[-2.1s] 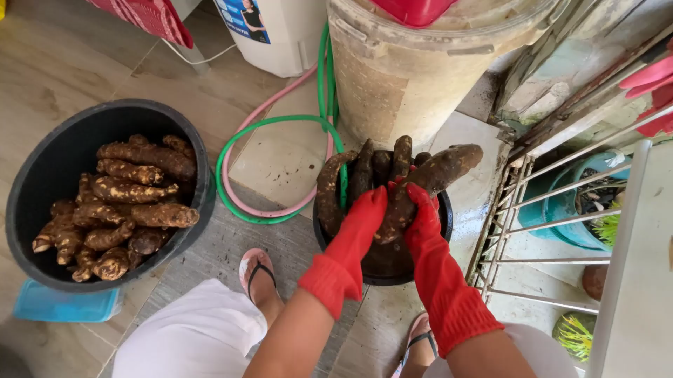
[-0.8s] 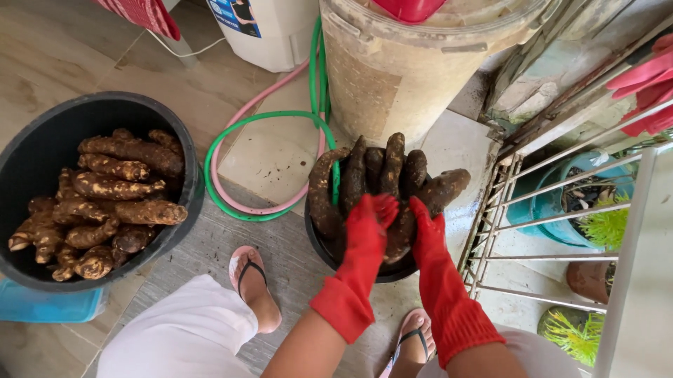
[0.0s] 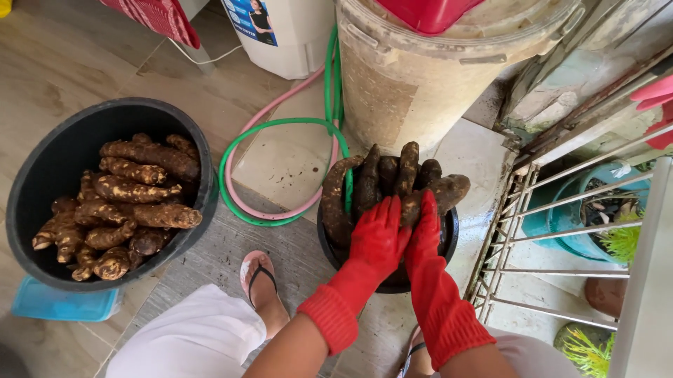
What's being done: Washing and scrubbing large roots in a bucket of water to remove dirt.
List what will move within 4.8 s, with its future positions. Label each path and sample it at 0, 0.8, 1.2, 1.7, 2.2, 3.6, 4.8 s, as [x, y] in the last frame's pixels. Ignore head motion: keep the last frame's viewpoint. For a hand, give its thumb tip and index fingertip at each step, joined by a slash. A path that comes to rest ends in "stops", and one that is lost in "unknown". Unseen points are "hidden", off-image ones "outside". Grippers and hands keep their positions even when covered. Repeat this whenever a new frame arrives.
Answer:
large brown cassava root: [423, 203] [425, 204] [425, 212] [435, 217] [425, 199] [403, 209] [392, 233]
left hand: [408, 227]/[395, 196] [416, 223]/[411, 197] [397, 218]/[397, 222] [366, 213]/[383, 210] [396, 194]/[396, 205] [396, 237]/[393, 228] [374, 279]/[358, 234]
right hand: [417, 187]/[417, 184] [436, 198]/[421, 191] [434, 201]/[421, 192] [422, 201]/[442, 205] [425, 176]/[431, 183] [405, 201]/[406, 192] [384, 217]/[422, 206]

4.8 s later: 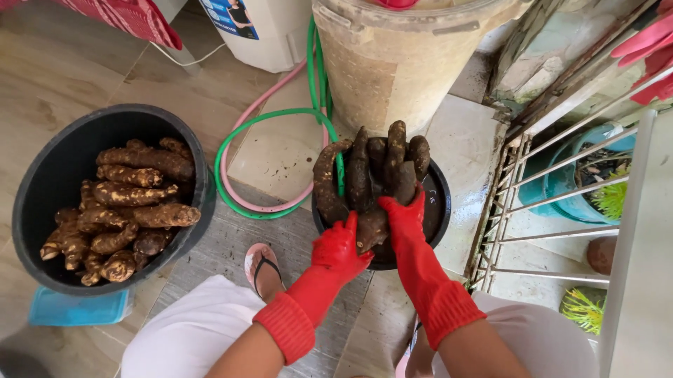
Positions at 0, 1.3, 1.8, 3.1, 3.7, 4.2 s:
large brown cassava root: [385, 210] [351, 235] [360, 226] [368, 204] [377, 201] [377, 203]
left hand: [371, 255]/[352, 214] [331, 243]/[337, 207] [343, 242]/[349, 214] [341, 235]/[333, 188] [360, 233]/[345, 203] [361, 239]/[350, 194]
right hand: [376, 194]/[413, 181] [387, 220]/[393, 226] [372, 230]/[389, 231] [395, 162]/[409, 166] [397, 165]/[396, 163] [380, 175]/[414, 154]

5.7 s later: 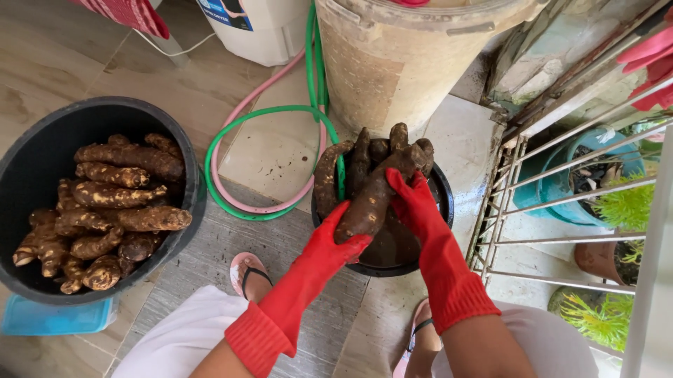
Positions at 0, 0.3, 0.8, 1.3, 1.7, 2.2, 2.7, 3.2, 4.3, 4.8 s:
large brown cassava root: [377, 194] [380, 207] [372, 210] [365, 218] [369, 224] [368, 223] [367, 235] [354, 241] [374, 211] [406, 185]
left hand: [372, 240]/[352, 204] [377, 258]/[356, 213] [375, 258]/[352, 213] [353, 247]/[337, 217] [366, 269]/[349, 231] [353, 257]/[348, 224] [369, 246]/[361, 222] [354, 233]/[347, 220] [350, 218]/[343, 204] [376, 202]/[379, 193]
right hand: [383, 165]/[390, 161] [368, 177]/[396, 170] [370, 192]/[401, 200] [378, 201]/[386, 201] [382, 218]/[381, 216] [398, 222]/[400, 217] [392, 224]/[396, 219] [369, 229]/[373, 228] [398, 173]/[402, 172] [407, 166]/[405, 168]

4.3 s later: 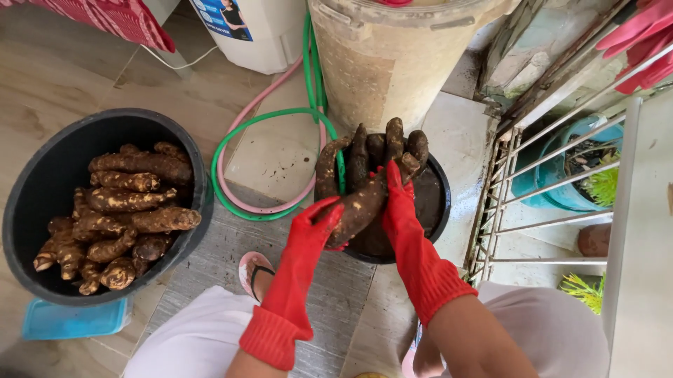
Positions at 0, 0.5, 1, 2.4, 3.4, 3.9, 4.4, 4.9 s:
large brown cassava root: [367, 202] [396, 177] [421, 160] [398, 193] [393, 214] [391, 215] [384, 222] [383, 234]
left hand: [344, 207]/[337, 196] [369, 193]/[372, 186] [410, 152]/[406, 173] [411, 153]/[384, 138] [384, 173]/[374, 159] [403, 166]/[406, 150] [378, 157]/[381, 146] [380, 177]/[386, 169]
right hand: [388, 166]/[394, 166] [397, 158]/[396, 161] [397, 139]/[420, 142] [403, 149]/[379, 175] [394, 220]/[396, 200] [397, 229]/[390, 201] [393, 231]/[390, 207] [388, 239]/[386, 220]

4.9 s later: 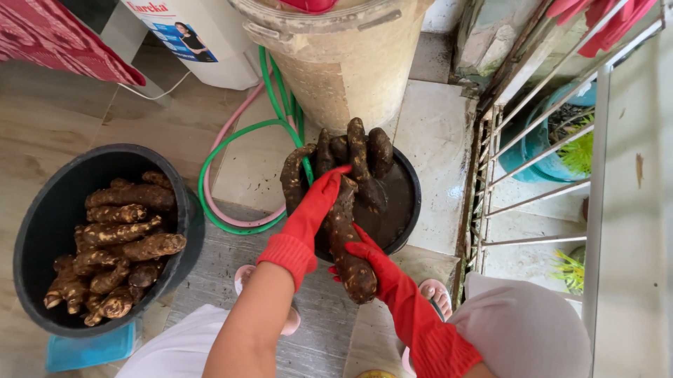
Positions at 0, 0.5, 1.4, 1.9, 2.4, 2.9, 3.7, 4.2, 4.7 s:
large brown cassava root: [346, 236] [354, 256] [352, 260] [343, 241] [344, 231] [348, 234] [346, 231] [346, 233] [350, 225]
left hand: [338, 180]/[345, 170] [369, 206]/[359, 204] [370, 228]/[369, 213] [338, 179]/[351, 171] [344, 181]/[351, 166] [358, 201]/[339, 165] [358, 199]/[346, 166] [370, 208]/[341, 174] [358, 219]/[337, 195]
right hand: [345, 242]/[348, 222] [356, 247]/[349, 248] [358, 244]/[345, 260] [347, 240]/[351, 226] [337, 241]/[349, 216] [329, 246]/[351, 215] [333, 244]/[360, 211] [330, 246]/[360, 214] [355, 231]/[358, 212]

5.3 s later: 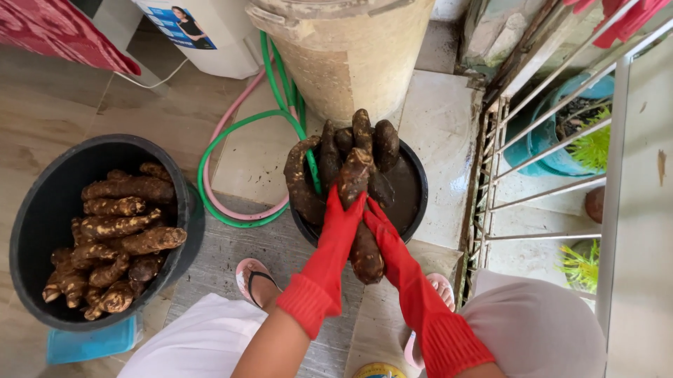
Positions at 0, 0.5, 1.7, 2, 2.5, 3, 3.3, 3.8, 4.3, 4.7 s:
large brown cassava root: [360, 215] [340, 227] [316, 224] [316, 224] [347, 215] [349, 199] [355, 175] [378, 173] [391, 155] [374, 144]
left hand: [366, 190]/[343, 178] [342, 176]/[342, 162] [316, 159]/[315, 165] [336, 158]/[341, 163] [351, 164]/[358, 165] [348, 183]/[352, 174] [368, 147]/[375, 141] [364, 166]/[367, 170] [329, 193]/[343, 183] [389, 142]/[378, 124]
right hand: [362, 226]/[358, 206] [359, 211]/[333, 231] [369, 190]/[370, 188] [328, 177]/[328, 163] [346, 183]/[362, 169] [329, 180]/[352, 163] [381, 136]/[382, 137] [401, 139]/[397, 136] [452, 109]/[440, 119] [419, 106]/[395, 120]

